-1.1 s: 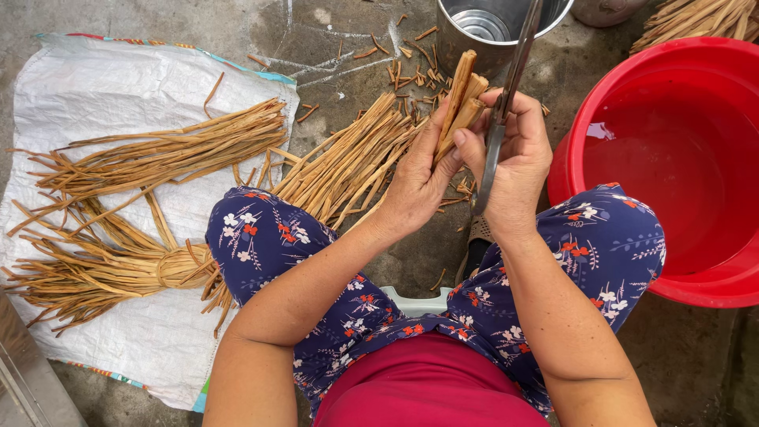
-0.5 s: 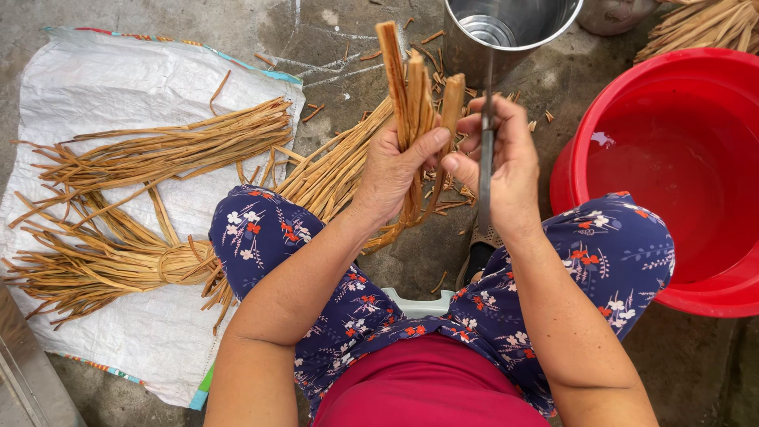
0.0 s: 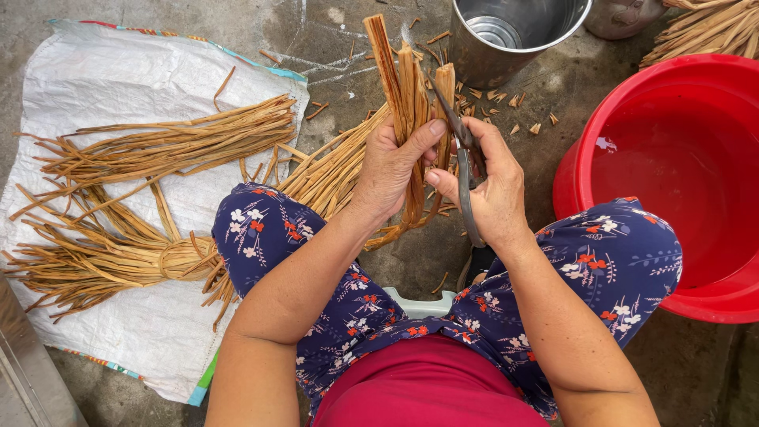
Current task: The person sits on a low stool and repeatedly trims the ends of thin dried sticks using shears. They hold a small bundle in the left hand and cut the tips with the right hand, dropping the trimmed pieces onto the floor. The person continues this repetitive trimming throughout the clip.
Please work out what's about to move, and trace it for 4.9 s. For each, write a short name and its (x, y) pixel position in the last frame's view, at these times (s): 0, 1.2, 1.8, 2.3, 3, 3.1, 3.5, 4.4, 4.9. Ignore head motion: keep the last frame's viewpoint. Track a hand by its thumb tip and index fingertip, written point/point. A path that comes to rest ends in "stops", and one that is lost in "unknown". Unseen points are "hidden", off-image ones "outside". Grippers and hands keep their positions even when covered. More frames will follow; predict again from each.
dark metal shears: (461, 136) (531, 125) (528, 120) (452, 144) (455, 147) (464, 133) (499, 150) (562, 123) (547, 124)
small bundle of dried sticks: (413, 133) (469, 146) (428, 157) (403, 136) (414, 140) (417, 143) (432, 146) (452, 189) (427, 172)
left hand: (438, 128)/(437, 121) (475, 167)/(479, 120) (459, 155)/(462, 143) (426, 123)/(425, 115) (438, 129)/(435, 122) (442, 133)/(440, 126) (454, 152)/(447, 121) (458, 167)/(474, 185) (445, 137)/(447, 137)
right hand: (426, 177)/(460, 123) (480, 137)/(515, 109) (474, 141)/(499, 111) (417, 186)/(452, 126) (426, 175)/(443, 133) (434, 168)/(451, 136) (451, 163)/(478, 132) (494, 143)/(534, 107) (485, 138)/(522, 109)

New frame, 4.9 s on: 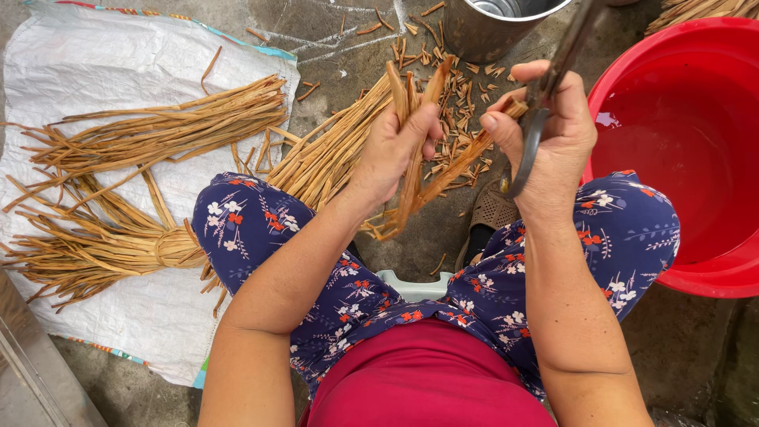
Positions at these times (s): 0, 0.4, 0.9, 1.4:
dark metal shears: (542, 96) (503, 100) (451, 116) (456, 121)
small bundle of dried sticks: (419, 152) (417, 139) stops
left hand: (437, 113)/(439, 114) (438, 119)/(439, 106) (421, 110)/(425, 98) (424, 108)/(430, 95)
right hand: (477, 114)/(516, 81) (449, 142)/(489, 78) (412, 163)/(452, 103) (424, 154)/(443, 115)

